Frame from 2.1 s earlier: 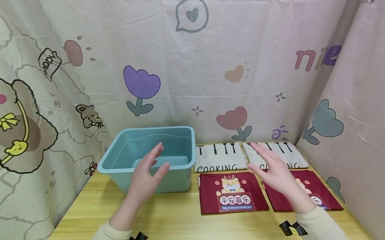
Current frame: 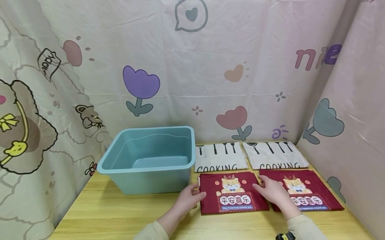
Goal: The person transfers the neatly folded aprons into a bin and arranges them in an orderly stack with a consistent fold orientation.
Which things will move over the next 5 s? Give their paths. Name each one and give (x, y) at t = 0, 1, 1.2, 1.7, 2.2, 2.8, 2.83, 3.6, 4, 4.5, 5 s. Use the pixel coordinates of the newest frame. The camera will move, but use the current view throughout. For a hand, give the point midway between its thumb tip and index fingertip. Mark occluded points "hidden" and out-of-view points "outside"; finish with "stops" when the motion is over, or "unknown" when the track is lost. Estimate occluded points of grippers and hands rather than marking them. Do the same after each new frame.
folded red apron with cartoon print: (233, 192) (233, 192) (233, 192) (234, 191) (239, 189) (247, 182) (247, 182) (241, 167) (226, 157) (208, 148) (191, 144)
left hand: (198, 190) (196, 189) (195, 190) (199, 193) (203, 189) (211, 181) (211, 180) (201, 164) (183, 153) (164, 146) (147, 141)
right hand: (254, 182) (256, 184) (256, 185) (258, 184) (262, 181) (274, 176) (274, 175) (270, 161) (257, 149) (240, 140) (222, 136)

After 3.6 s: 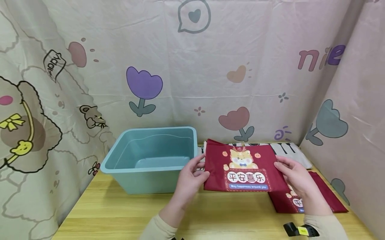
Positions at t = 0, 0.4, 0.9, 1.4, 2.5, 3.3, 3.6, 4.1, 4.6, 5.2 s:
folded red apron with cartoon print: (244, 167) (229, 157) (211, 148) (193, 144) (167, 142) (158, 145) (157, 146) (165, 163) stops
left hand: (204, 164) (186, 153) (167, 146) (150, 140) (126, 139) (120, 142) (120, 143) (116, 145) (127, 148) (138, 150)
right hand: (273, 161) (259, 150) (242, 141) (225, 137) (194, 135) (183, 135) (182, 136) (185, 132) (188, 139) (196, 147)

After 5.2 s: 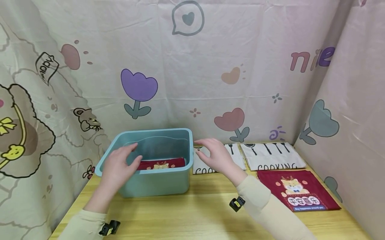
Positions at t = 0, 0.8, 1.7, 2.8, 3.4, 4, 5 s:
folded red apron with cartoon print: (296, 189) (296, 189) (296, 189) (296, 189) (296, 189) (296, 190) (272, 191)
left hand: (133, 152) (154, 159) (179, 166) (210, 175) (222, 182) (222, 183) (220, 187)
right hand: (192, 148) (209, 155) (233, 162) (262, 170) (273, 180) (274, 188) (250, 190)

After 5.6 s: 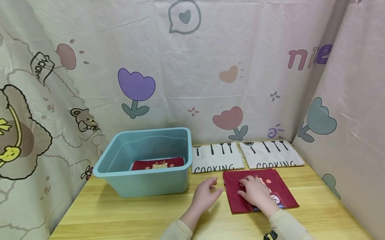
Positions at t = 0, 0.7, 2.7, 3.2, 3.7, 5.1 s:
folded red apron with cartoon print: (259, 190) (259, 190) (259, 190) (259, 190) (259, 191) (258, 173)
left hand: (217, 185) (219, 185) (223, 184) (223, 183) (225, 185) (219, 168)

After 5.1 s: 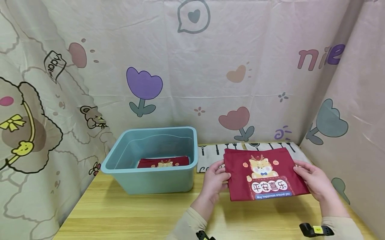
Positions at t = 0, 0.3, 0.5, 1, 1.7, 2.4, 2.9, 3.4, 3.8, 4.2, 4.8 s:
folded red apron with cartoon print: (265, 174) (263, 169) (261, 165) (251, 157) (233, 152) (214, 149) (202, 147) (190, 145) (180, 143) (171, 142) (161, 143)
left hand: (225, 168) (223, 161) (220, 157) (208, 148) (190, 143) (171, 141) (159, 139) (148, 137) (139, 135) (131, 134) (124, 133)

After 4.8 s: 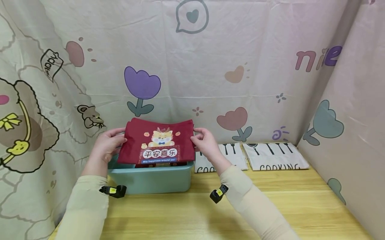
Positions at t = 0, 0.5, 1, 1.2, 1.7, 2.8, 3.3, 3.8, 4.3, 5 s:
folded red apron with cartoon print: (158, 143) (153, 144) (155, 146) (168, 162) stops
left hand: (121, 133) (118, 133) (115, 136) (112, 138) (123, 142) (135, 151) (141, 155) (149, 157) (156, 160) (169, 161)
right hand: (188, 134) (183, 135) (182, 134) (185, 134) (191, 138) (209, 149) (214, 155) (218, 160) (221, 168) (222, 171)

